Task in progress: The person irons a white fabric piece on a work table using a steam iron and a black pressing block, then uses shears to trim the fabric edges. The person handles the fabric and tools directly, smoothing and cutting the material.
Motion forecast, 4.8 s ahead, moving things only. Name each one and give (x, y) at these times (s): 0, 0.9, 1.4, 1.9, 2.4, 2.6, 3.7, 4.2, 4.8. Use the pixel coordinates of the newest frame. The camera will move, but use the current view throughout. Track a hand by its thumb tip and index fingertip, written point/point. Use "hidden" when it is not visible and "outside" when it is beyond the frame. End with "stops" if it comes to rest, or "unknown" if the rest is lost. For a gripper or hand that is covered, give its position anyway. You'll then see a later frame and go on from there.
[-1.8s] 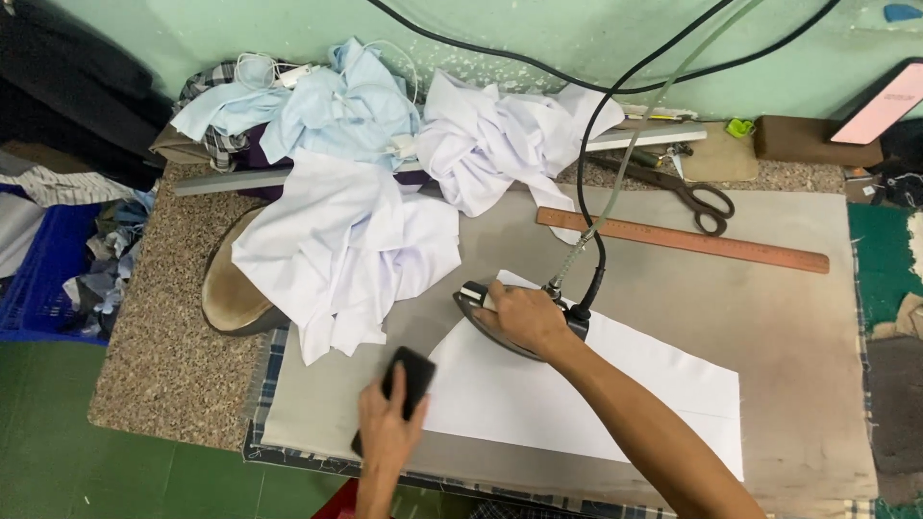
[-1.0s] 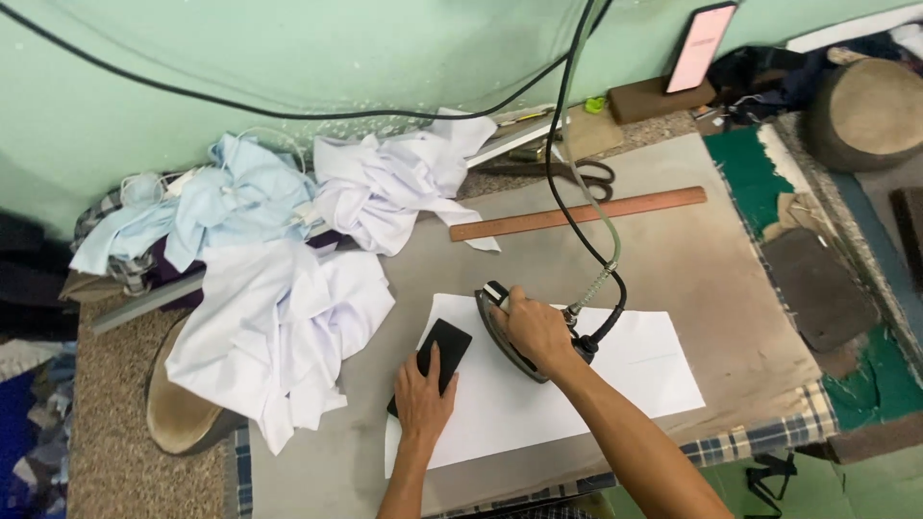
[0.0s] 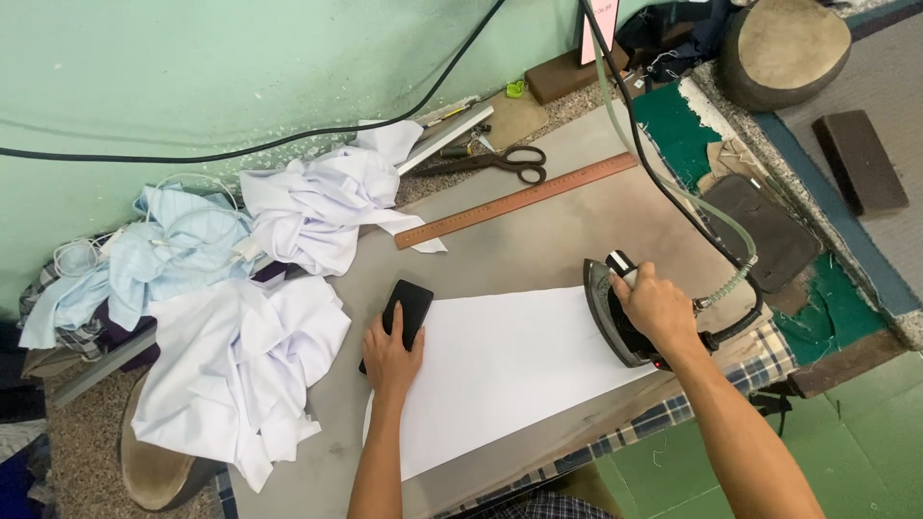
steam iron: (627, 313) (508, 386) (399, 478) (388, 488) (386, 489) (400, 483) (634, 384) (575, 416) (719, 341)
black pressing block: (398, 326) (306, 498) outside outside outside outside (483, 499) (432, 518) (593, 388)
left hand: (420, 328)/(398, 305) (330, 482)/(294, 480) (292, 512)/(255, 515) (296, 511)/(256, 515) outside outside outside/(478, 461) (429, 518)/(399, 502) (626, 409)/(619, 366)
right hand: (613, 279)/(643, 283) (482, 395)/(496, 369) (379, 512)/(384, 472) outside/(375, 483) outside/(365, 489) (379, 510)/(380, 485) (616, 406)/(617, 385) (552, 444)/(552, 416) (707, 355)/(710, 335)

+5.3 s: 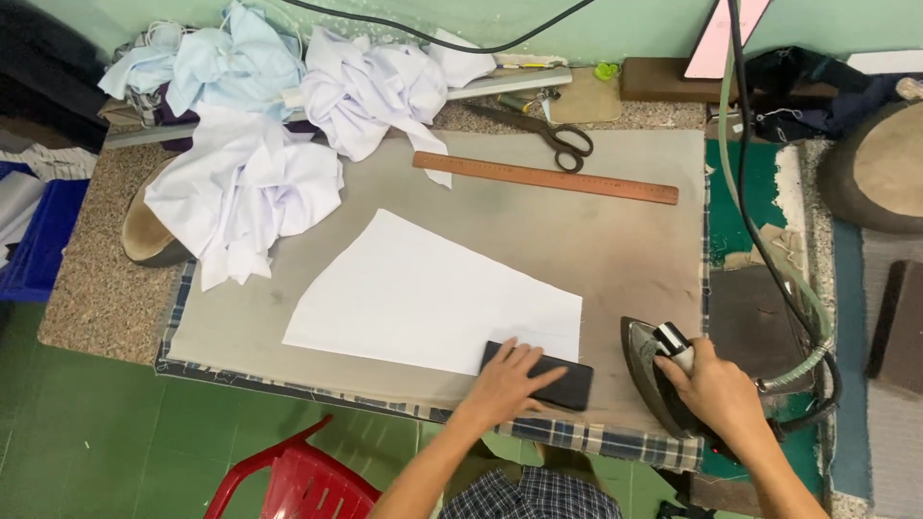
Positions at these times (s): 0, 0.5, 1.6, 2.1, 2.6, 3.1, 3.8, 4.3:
steam iron: (675, 381) (512, 329) (460, 278) (582, 340) (705, 374) (762, 348) stops
black pressing block: (537, 375) (276, 329) (330, 286) (357, 292) (572, 343) (591, 347) (530, 420) (544, 484)
left hand: (545, 411)/(568, 367) (304, 337)/(279, 308) (348, 305)/(340, 273) (375, 310)/(368, 274) (592, 361)/(583, 319) (614, 369)/(603, 327) (540, 422)/(530, 414) (557, 495)/(537, 501)
right hand: (661, 366)/(690, 360) (507, 324)/(533, 304) (456, 246)/(483, 265) (577, 311)/(600, 332) (691, 345)/(720, 359) (759, 308)/(787, 329) (747, 342)/(802, 297) (765, 320)/(794, 319)

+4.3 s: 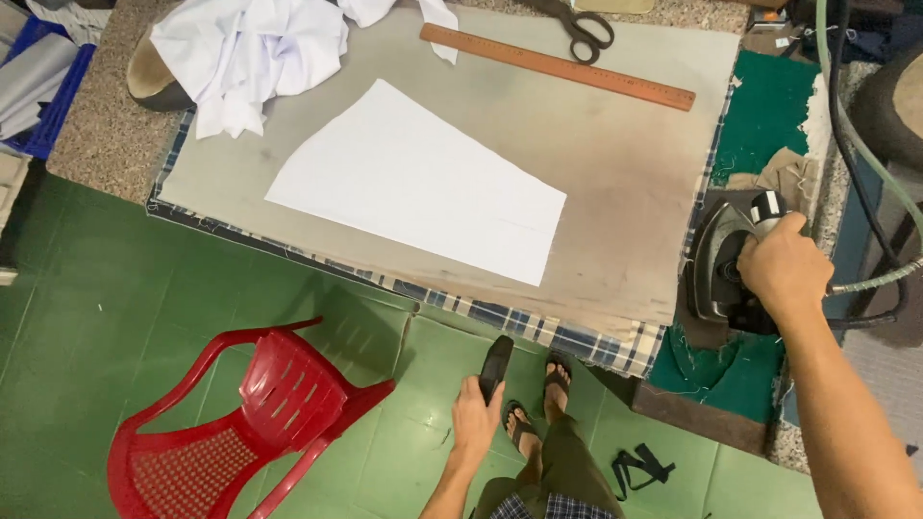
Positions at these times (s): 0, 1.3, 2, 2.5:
steam iron: (736, 267) (741, 264) (747, 259) (744, 199)
black pressing block: (493, 375) (548, 380) (563, 163) (543, 79)
left hand: (503, 385)/(484, 388) (564, 401)/(539, 363) (552, 135)/(560, 145) (539, 65)/(543, 117)
right hand: (752, 236)/(783, 240) (753, 240)/(776, 237) (742, 243)/(783, 224) (652, 90)/(649, 69)

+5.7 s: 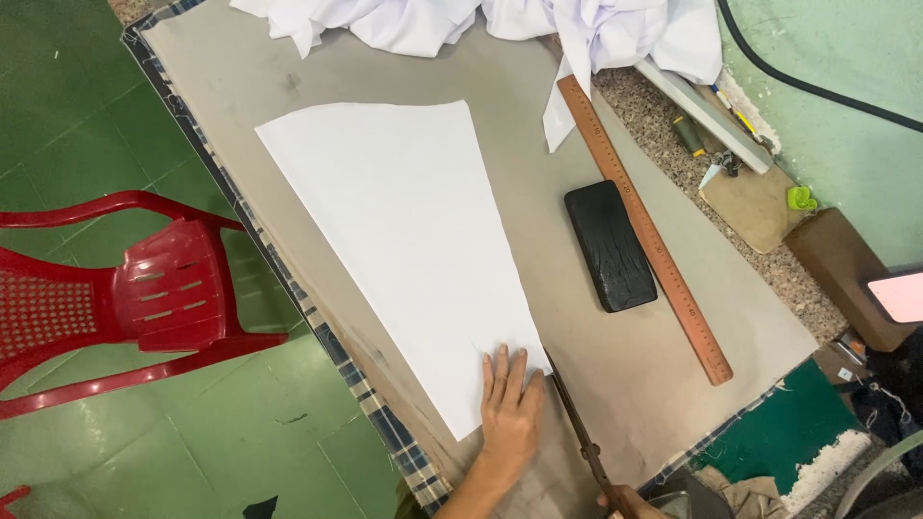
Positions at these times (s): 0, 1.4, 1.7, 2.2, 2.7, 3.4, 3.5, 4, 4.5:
large dark tailor's shears: (588, 447) (574, 414) (570, 410) (564, 401) (552, 380) (542, 355) (541, 354) (536, 339) (531, 330)
right hand: (610, 489)/(598, 487) (584, 464)/(576, 463) (576, 462)/(571, 464) (574, 448)/(562, 455) (550, 431)/(547, 427) (546, 405)/(542, 404) (544, 405)/(540, 409) (544, 388)/(537, 389) (534, 379)/(535, 397)

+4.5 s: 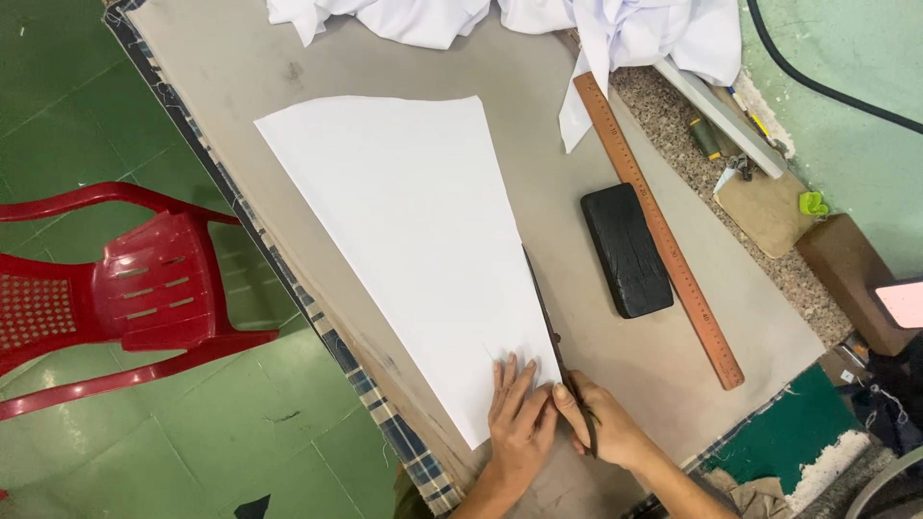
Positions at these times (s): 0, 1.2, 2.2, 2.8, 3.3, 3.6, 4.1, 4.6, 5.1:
white sleeve-shaped fabric piece: (418, 247) (418, 247) (382, 189) (382, 201) (381, 194) (386, 212) (396, 204) (397, 206) (396, 198)
large dark tailor's shears: (555, 340) (541, 303) (570, 330) (584, 366) (566, 354) (575, 361) (592, 373) (577, 345) (548, 295)
left hand: (551, 394)/(550, 384) (547, 394)/(548, 386) (495, 254)/(481, 225) (497, 218)/(478, 186) (484, 206)/(475, 183) (394, 185)/(367, 169) (504, 293)/(484, 297) (504, 241)/(499, 226) (505, 236)/(506, 232)
right hand: (552, 387)/(550, 403) (540, 342)/(536, 362) (593, 364)/(568, 394) (595, 407)/(595, 416) (581, 405)/(565, 400) unknown

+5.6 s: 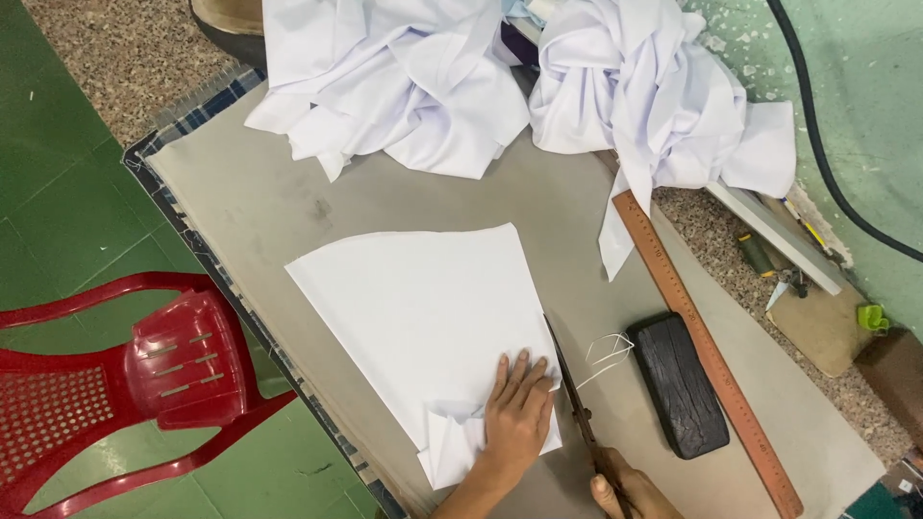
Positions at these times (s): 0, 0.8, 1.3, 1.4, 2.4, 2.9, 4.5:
large dark tailor's shears: (581, 415) (580, 407) (571, 387) (569, 386) (562, 356) (557, 345) (599, 441)
right hand: (594, 473)/(577, 451) (592, 464)/(577, 466) (571, 440)/(566, 452) (572, 440)/(567, 453) (571, 409)/(556, 406) (562, 395)/(551, 400) (620, 497)/(598, 494)

